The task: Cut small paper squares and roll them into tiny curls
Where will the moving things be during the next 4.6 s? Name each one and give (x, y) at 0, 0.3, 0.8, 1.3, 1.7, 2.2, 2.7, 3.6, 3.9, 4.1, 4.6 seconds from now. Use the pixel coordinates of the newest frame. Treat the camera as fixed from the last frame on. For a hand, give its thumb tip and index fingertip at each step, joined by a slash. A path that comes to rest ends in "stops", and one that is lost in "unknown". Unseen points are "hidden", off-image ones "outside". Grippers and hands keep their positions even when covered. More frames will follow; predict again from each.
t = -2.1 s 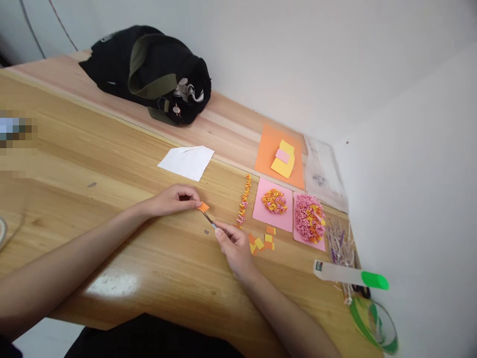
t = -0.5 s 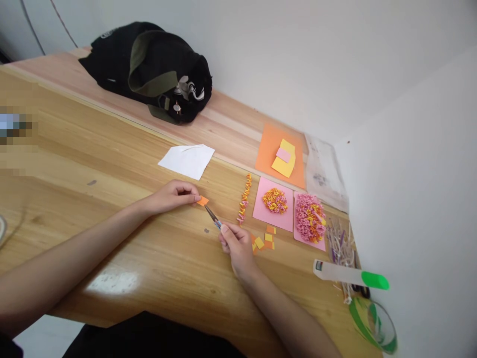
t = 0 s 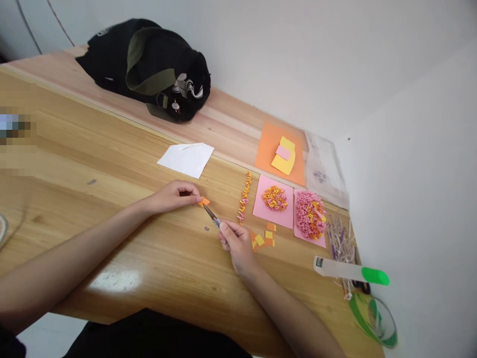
small orange and yellow paper square: (203, 202) (204, 202) (203, 204) (203, 205) (203, 205) (203, 205) (200, 199) (177, 170) (177, 169) (178, 171) (196, 195)
light blue thread snips: (218, 222) (217, 222) (215, 222) (215, 222) (215, 223) (215, 223) (213, 225) (212, 209) (223, 187) stops
left hand: (205, 199)/(198, 205) (205, 200)/(198, 205) (205, 202)/(197, 206) (203, 203)/(196, 207) (203, 203)/(196, 207) (203, 204)/(197, 207) (200, 196)/(193, 203) (178, 177)/(175, 179) (178, 178)/(175, 178) (177, 176)/(174, 178) (193, 195)/(189, 195)
right hand: (219, 223)/(211, 222) (218, 223)/(211, 223) (216, 225)/(209, 223) (215, 225)/(209, 224) (216, 225)/(209, 222) (215, 226)/(208, 222) (213, 229)/(206, 224) (215, 229)/(210, 200) (219, 205)/(216, 186) (213, 202)/(216, 186) (207, 199)/(210, 190)

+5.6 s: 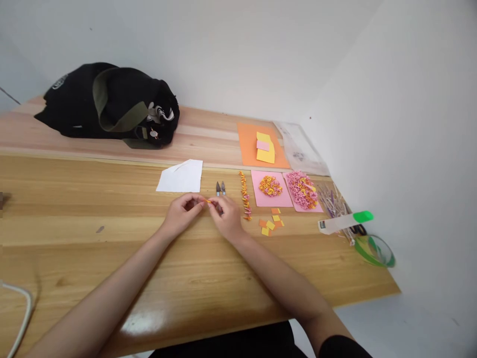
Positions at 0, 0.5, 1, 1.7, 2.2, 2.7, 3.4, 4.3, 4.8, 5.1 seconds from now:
small orange and yellow paper square: (206, 200) (205, 203) (206, 204) (207, 204) (219, 220) (217, 224) (217, 225) stops
left hand: (205, 203)/(204, 202) (206, 199)/(202, 210) (207, 203)/(202, 206) (209, 205)/(203, 213) (220, 220)/(215, 228) (215, 222)/(210, 233) stops
right hand: (209, 203)/(205, 204) (211, 203)/(204, 203) (209, 204)/(206, 201) (217, 197)/(213, 202) (221, 211)/(221, 220) (219, 222)/(218, 222) (219, 223)/(219, 225) (218, 224)/(218, 229) stops

